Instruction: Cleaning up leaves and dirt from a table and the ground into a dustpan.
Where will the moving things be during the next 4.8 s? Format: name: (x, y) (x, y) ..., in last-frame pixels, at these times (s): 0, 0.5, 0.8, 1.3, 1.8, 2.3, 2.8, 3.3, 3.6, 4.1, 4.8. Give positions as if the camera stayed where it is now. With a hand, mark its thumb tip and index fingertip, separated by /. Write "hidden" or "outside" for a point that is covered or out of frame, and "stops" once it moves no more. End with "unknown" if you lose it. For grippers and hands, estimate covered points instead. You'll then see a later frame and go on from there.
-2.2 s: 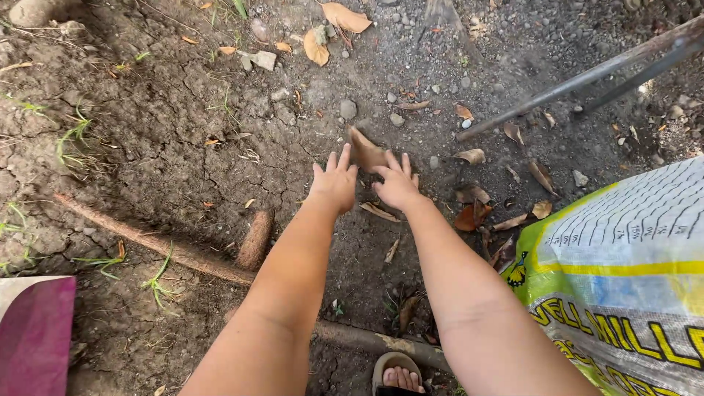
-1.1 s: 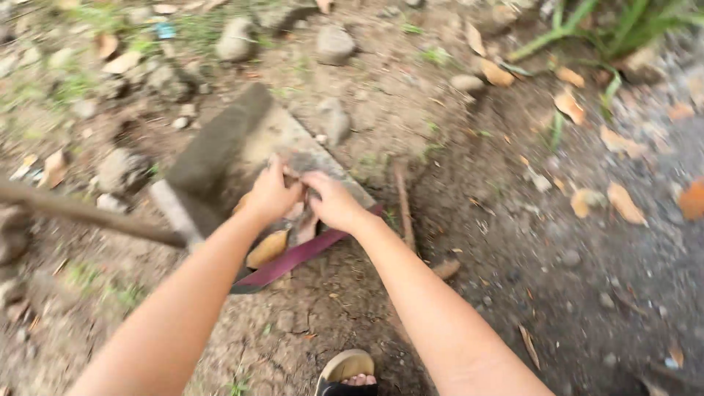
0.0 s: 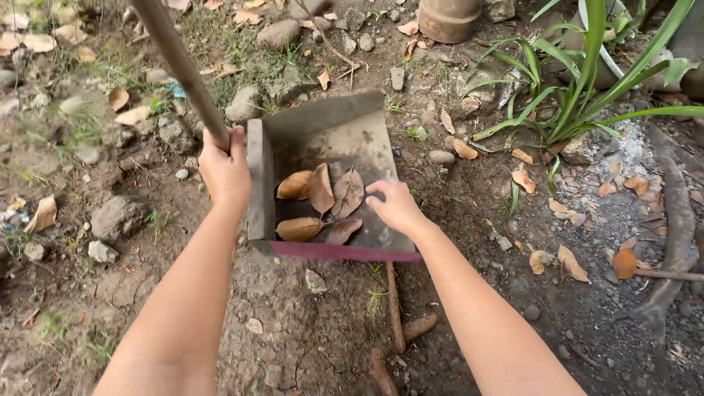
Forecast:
long-handled metal dustpan: (324, 181) (269, 218) (285, 220) (270, 234) stops
large brown dry leaf: (348, 192) (286, 228) (288, 236) (279, 249) stops
bunch of reddish-orange and brown leaves: (611, 378) (611, 378) (611, 378) (611, 378) (611, 378) (572, 390) outside outside outside (534, 382) (382, 257)
handful of dark dry leaves: outside outside outside outside outside outside outside outside outside (478, 351) (379, 231)
left hand: (233, 128)/(224, 136) (166, 148)/(164, 147) (209, 181)/(161, 176) (378, 246)/(377, 218) (495, 351)/(517, 340) (501, 352)/(515, 344) (513, 389)/(520, 382) outside outside (476, 370)/(480, 362) (380, 233)/(367, 235)
right hand: (369, 200)/(370, 191) (341, 231)/(340, 222) (323, 242)/(321, 228) (383, 235)/(382, 219) (543, 349)/(564, 343) (561, 392)/(570, 389) outside (565, 380)/outside (552, 379)/(552, 394) (531, 362)/(532, 374) (382, 236)/(385, 245)

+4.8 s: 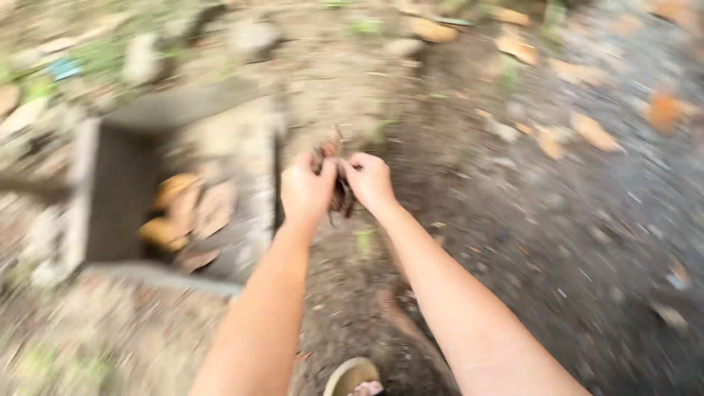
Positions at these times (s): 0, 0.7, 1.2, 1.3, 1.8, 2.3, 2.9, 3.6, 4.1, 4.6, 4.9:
bunch of reddish-orange and brown leaves: (345, 189) (168, 205) stops
handful of dark dry leaves: (324, 160) (135, 199) hidden hidden hidden hidden hidden hidden hidden hidden hidden
bunch of curled brown leaves: outside outside outside outside outside outside (680, 303) (483, 237) (108, 231) (111, 224) hidden
left hand: (334, 160)/(320, 166) (342, 154)/(341, 149) (594, 263)/(598, 253) (594, 270)/(598, 261) (563, 278)/(564, 271) (570, 282)/(572, 275) (555, 290)/(552, 279) (446, 217)/(451, 223) (62, 220)/(107, 216) (252, 184)/(226, 164) (478, 225)/(480, 194)
right hand: (342, 161)/(351, 171) (367, 147)/(361, 144) (636, 283)/(651, 283) (640, 307)/(663, 311) (681, 345)/(691, 352) outside (655, 297)/(657, 291) (472, 228)/(471, 228) (138, 224)/(125, 217) (276, 167)/(270, 149) (532, 204)/(539, 191)

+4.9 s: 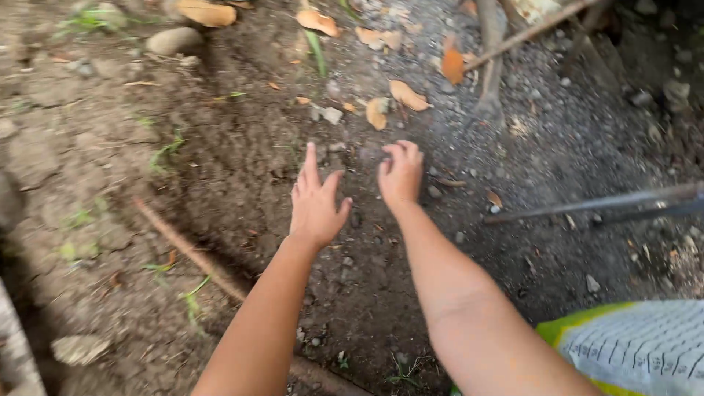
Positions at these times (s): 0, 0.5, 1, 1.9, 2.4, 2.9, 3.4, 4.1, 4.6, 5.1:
long-handled metal dustpan: (13, 352) (13, 352) (13, 352) (13, 352) (13, 352) outside hidden hidden hidden hidden
small twig-like dry leaf scraps: (451, 183) (451, 183) (416, 185) outside hidden hidden hidden hidden hidden hidden
left hand: (344, 201)/(335, 172) (366, 226)/(361, 208) (368, 241)/(365, 226) outside unknown
right hand: (386, 163)/(386, 149) (477, 201)/(481, 180) (415, 188)/(416, 182) outside unknown

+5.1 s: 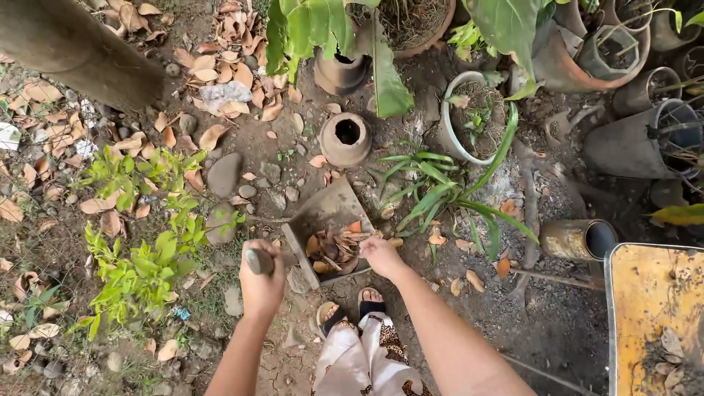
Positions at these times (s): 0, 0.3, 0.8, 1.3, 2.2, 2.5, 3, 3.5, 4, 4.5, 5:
long-handled metal dustpan: (330, 231) (318, 235) (264, 273) (210, 311) (224, 285) (224, 285) (224, 285) (224, 285) hidden hidden hidden
bunch of reddish-orange and brown leaves: (353, 228) (338, 230) (285, 273) (229, 307) (248, 284) (248, 284) (248, 284) (248, 284) hidden hidden hidden
curled yellow-tan leaf: (395, 242) (395, 242) (395, 242) (395, 242) (395, 242) (395, 242) (395, 242) (395, 242) (374, 237) (361, 216) (400, 237)
left hand: (280, 251)/(271, 254) (242, 258)/(234, 256) (136, 322)/(121, 325) (97, 357)/(86, 362) (215, 337)/(206, 331) (276, 331)/(271, 322) (362, 300)/(357, 284) (385, 284)/(385, 267) (372, 251)/(372, 244) (358, 233)/(360, 226) (400, 254)/(401, 245)
right hand: (361, 250)/(361, 249) (363, 267)/(362, 266) (305, 274)/(304, 272) (280, 302)/(282, 298) (301, 299)/(301, 295) (310, 299)/(311, 294) (394, 290)/(391, 289) (408, 281)/(405, 277) (401, 257)/(400, 255) (393, 252)/(392, 249) (403, 251)/(406, 244)

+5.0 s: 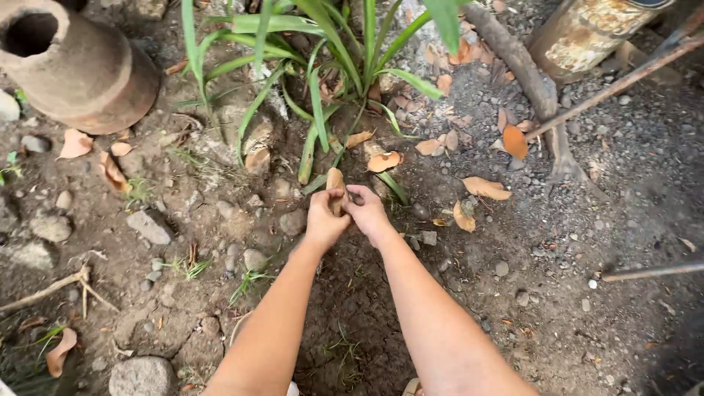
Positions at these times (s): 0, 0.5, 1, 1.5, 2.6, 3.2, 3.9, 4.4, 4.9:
curled yellow-tan leaf: (336, 185) (349, 169) (349, 154) (369, 144) (393, 168) (407, 190) (294, 163) outside outside
bunch of orange leaves with a green blade: (384, 162) (384, 162) (361, 166) (445, 166) (452, 189) (439, 203) (316, 169) outside outside
left hand: (344, 211)/(339, 195) (339, 199)/(349, 192) (338, 173)/(344, 172) (360, 173)/(370, 166) (385, 195)/(396, 189) (403, 218)/(410, 210) (299, 193)/(307, 185) outside outside
right hand: (344, 202)/(346, 189) (375, 208)/(372, 191) (363, 205)/(359, 198) (443, 179)/(447, 153) (440, 211)/(443, 204) (437, 221)/(442, 203) (315, 176)/(317, 170) outside outside

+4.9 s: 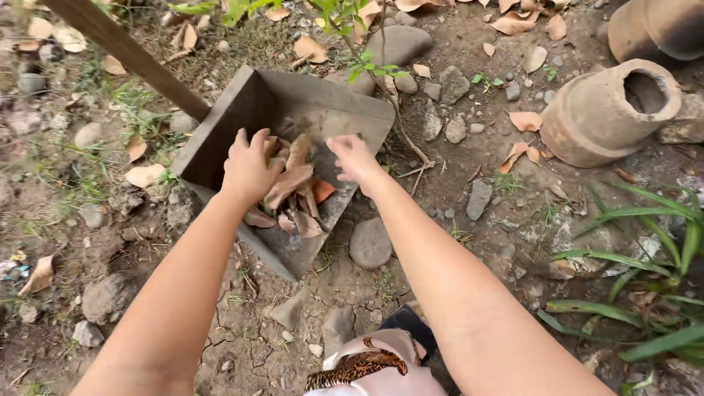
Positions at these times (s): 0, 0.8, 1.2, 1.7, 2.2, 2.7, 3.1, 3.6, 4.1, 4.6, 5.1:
bunch of orange leaves with a green blade: (288, 187) (288, 187) (288, 191) (311, 203) stops
small bunch of orange-brown leaf scraps: (514, 157) (514, 157) (514, 157) (514, 157) (514, 157) (568, 180) (562, 187) (591, 175) (555, 145) (615, 192) (562, 166)
small pink-orange leaf: (526, 121) (526, 121) (526, 121) (526, 121) (526, 121) (526, 121) (526, 121) (526, 121) (553, 141) (619, 186) (562, 165)
left hand: (282, 159)/(273, 129) (359, 156)/(347, 157) (319, 177)/(311, 164) (435, 187)/(440, 165) (524, 204)/(535, 176) (529, 214)/(541, 193) (512, 201)/(522, 201) (538, 191)/(545, 186) (527, 155)/(519, 145) (561, 208)/(557, 202) (507, 179)/(505, 175)
right hand: (329, 140)/(334, 142) (381, 176)/(376, 163) (358, 182)/(356, 166) (458, 192)/(462, 178) (572, 200)/(576, 189) (565, 216)/(568, 207) (555, 216)/(557, 204) (553, 219)/(561, 210) (599, 214)/(598, 211) (603, 220)/(615, 215) (522, 190)/(530, 189)

